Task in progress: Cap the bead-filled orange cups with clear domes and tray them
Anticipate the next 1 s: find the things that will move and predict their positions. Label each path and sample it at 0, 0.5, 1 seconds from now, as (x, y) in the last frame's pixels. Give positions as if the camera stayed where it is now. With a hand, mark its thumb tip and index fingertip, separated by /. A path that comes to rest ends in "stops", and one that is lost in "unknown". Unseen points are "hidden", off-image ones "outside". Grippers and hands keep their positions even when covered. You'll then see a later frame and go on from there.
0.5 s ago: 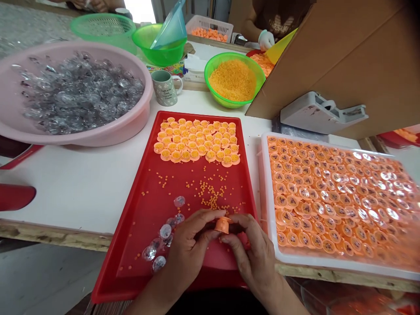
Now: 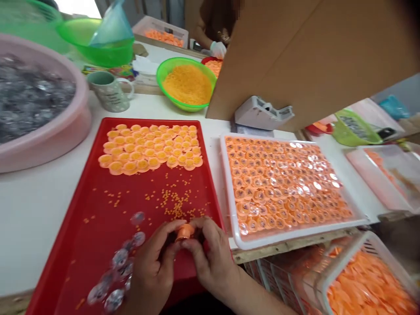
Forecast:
bead-filled orange cup: (185, 232) (257, 209) (245, 208)
clear plastic dome: (185, 234) (257, 209) (245, 207)
left hand: (181, 237)/(186, 222) (197, 225)/(204, 220) (190, 166)/(194, 164)
right hand: (191, 239)/(189, 233) (259, 206)/(258, 205) (239, 223)/(232, 222)

